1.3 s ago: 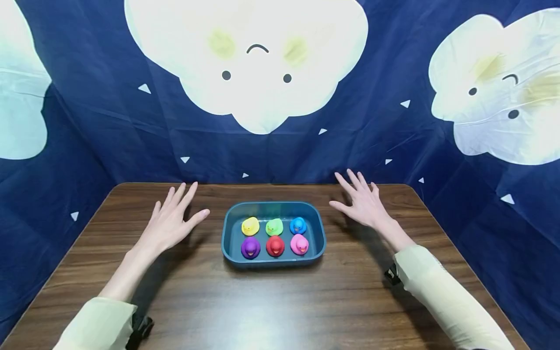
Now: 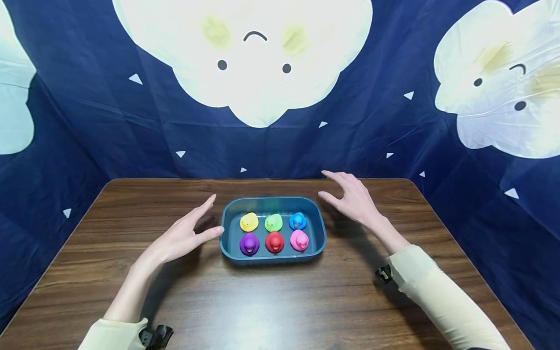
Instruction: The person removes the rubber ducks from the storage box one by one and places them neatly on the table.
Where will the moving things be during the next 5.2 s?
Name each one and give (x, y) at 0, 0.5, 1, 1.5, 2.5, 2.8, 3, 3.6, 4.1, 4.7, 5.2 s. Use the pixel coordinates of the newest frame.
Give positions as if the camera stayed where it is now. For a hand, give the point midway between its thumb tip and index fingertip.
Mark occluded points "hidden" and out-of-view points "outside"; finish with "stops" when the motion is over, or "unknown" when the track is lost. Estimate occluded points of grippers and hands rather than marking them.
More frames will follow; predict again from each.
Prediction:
blue rubber duck: (297, 221) (297, 221) (297, 221) (297, 221) (296, 220) (297, 220) (297, 220) (296, 216) (297, 211) (304, 205) (313, 201)
left hand: (209, 212) (218, 223) (219, 225) stops
right hand: (314, 184) (301, 192) (292, 202) (288, 212) (286, 221) (286, 222) (287, 222) (287, 217) (289, 211) (296, 203) (306, 200)

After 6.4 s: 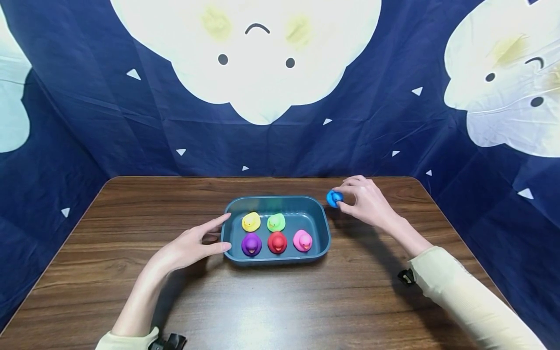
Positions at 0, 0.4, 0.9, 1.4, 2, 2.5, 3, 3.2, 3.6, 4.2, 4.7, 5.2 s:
right hand: (328, 198) (329, 200) (328, 204) (327, 205) (327, 206) (328, 207) (328, 205) (328, 203) (325, 199) (309, 214) (300, 229) (294, 237)

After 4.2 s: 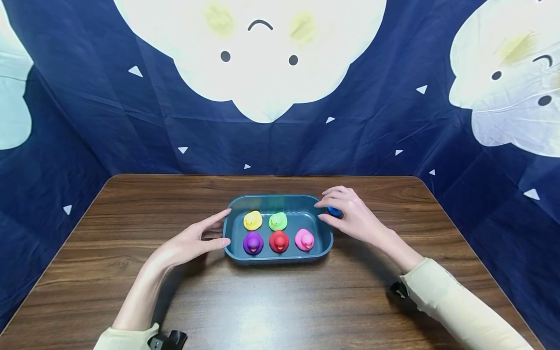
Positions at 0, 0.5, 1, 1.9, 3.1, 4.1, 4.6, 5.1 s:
pink rubber duck: (304, 239) (304, 239) (304, 239) (305, 239) (311, 224) (331, 210) (341, 206) (350, 204)
right hand: (311, 213) (302, 228) (296, 236) (296, 244) (303, 225) (323, 211) (335, 207) (345, 204)

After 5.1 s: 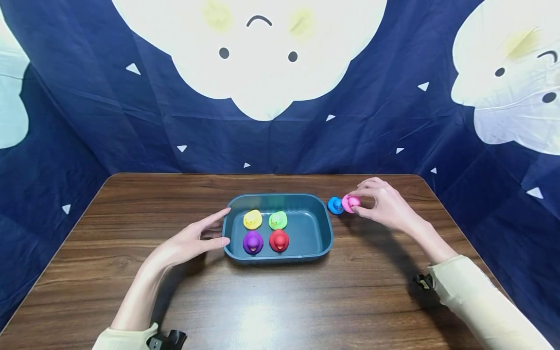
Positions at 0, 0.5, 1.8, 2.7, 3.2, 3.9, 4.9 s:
right hand: (345, 203) (351, 203) (351, 207) (349, 192) (339, 182) (296, 193) (266, 211)

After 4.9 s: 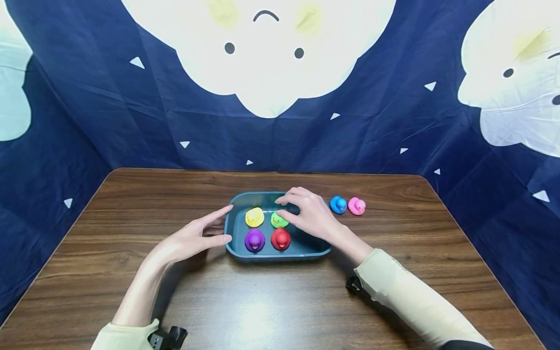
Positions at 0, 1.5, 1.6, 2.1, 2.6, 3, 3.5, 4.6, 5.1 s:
green rubber duck: (279, 220) (279, 217) (280, 218) (279, 217) (279, 215) (279, 213) (289, 211) (315, 201) (332, 195)
right hand: (269, 209) (266, 220) (266, 220) (267, 219) (266, 215) (266, 214) (276, 211) (307, 200) (324, 194)

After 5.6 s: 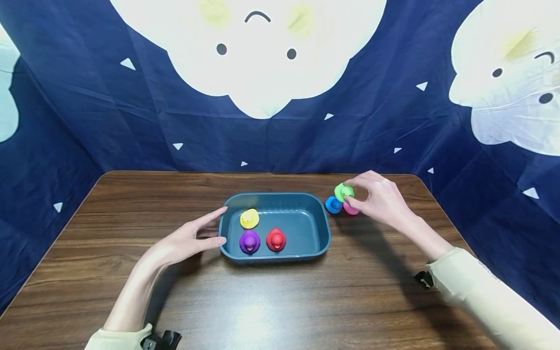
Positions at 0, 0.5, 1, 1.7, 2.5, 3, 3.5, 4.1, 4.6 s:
green rubber duck: (344, 193) (358, 195) (368, 195) (373, 202) (371, 207) (371, 207) (370, 207) (370, 207) hidden
right hand: (339, 192) (355, 193) (365, 194) (371, 202) (368, 207) (368, 207) (368, 196) (359, 187) (321, 199)

